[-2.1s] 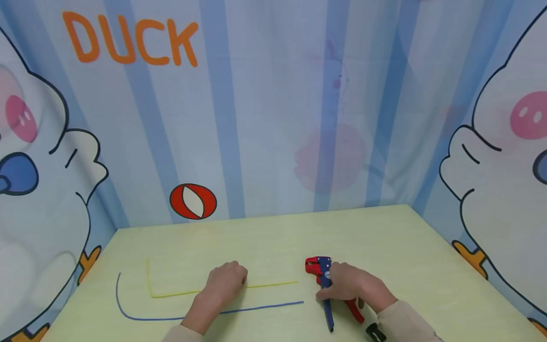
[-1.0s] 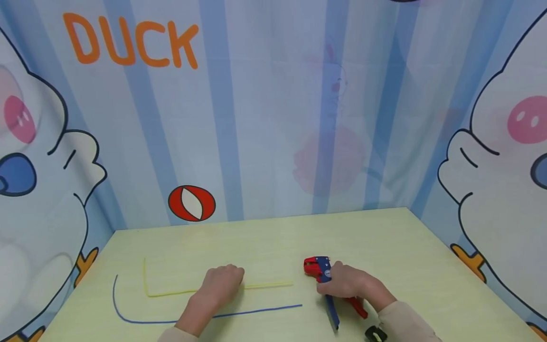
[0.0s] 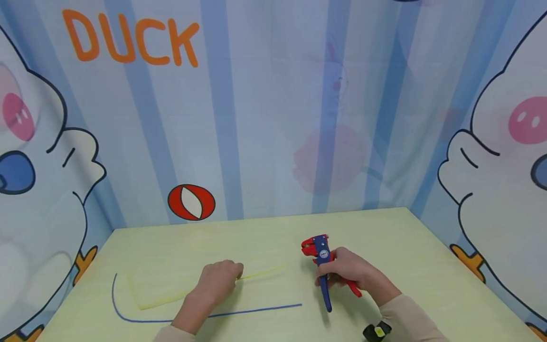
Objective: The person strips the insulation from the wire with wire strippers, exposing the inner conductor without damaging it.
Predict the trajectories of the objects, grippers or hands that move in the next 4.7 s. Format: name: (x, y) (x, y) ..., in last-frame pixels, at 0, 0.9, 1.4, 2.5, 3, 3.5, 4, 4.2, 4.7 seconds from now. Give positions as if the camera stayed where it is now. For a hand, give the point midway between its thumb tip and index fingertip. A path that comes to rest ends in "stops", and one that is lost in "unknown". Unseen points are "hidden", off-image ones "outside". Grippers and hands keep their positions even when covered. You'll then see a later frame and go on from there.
yellow wire: (185, 295) (191, 282) (194, 274) (196, 268) stops
red and blue wire stripper: (326, 263) (322, 255) (317, 262) (315, 265) (314, 266) (315, 265) (313, 267) stops
left hand: (239, 270) (242, 258) (242, 255) stops
right hand: (314, 261) (307, 256) (303, 266) (300, 271) stops

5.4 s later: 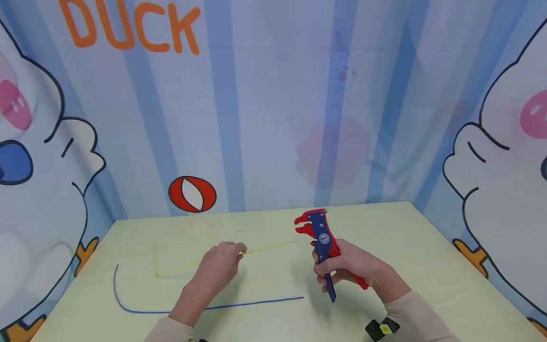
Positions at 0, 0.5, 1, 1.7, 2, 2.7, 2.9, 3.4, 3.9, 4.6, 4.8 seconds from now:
yellow wire: (195, 269) (206, 272) (193, 279) stops
blue wire: (170, 312) (170, 312) (170, 312) (184, 311) (182, 307) (170, 307) stops
red and blue wire stripper: (327, 248) (334, 240) (333, 241) (331, 244) (329, 246) (333, 261) (339, 272) (331, 279) stops
left hand: (246, 250) (246, 261) (254, 276) (252, 290) (252, 286) (251, 282) (251, 280) (251, 273) stops
right hand: (311, 255) (318, 246) (317, 246) (316, 248) (314, 249) (320, 266) (325, 274) (318, 284) (314, 286) stops

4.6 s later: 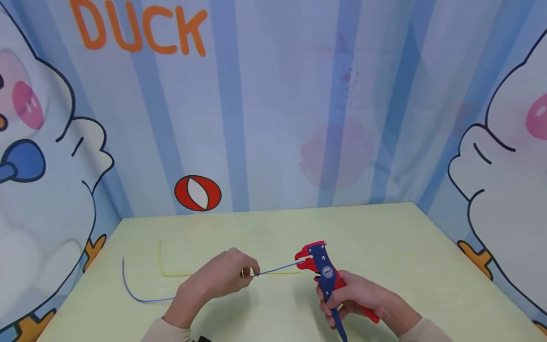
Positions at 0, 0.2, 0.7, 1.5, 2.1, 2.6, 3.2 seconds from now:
blue wire: (174, 298) (174, 298) (174, 298) (176, 291) (177, 289) (188, 294) (192, 298)
red and blue wire stripper: (330, 281) (331, 281) (332, 280) (332, 275) (333, 277) (338, 270) (339, 277)
left hand: (257, 271) (258, 270) (258, 270) (256, 267) (255, 265) (261, 279) (258, 285)
right hand: (316, 286) (316, 285) (316, 287) (312, 283) (315, 282) (322, 264) (335, 273)

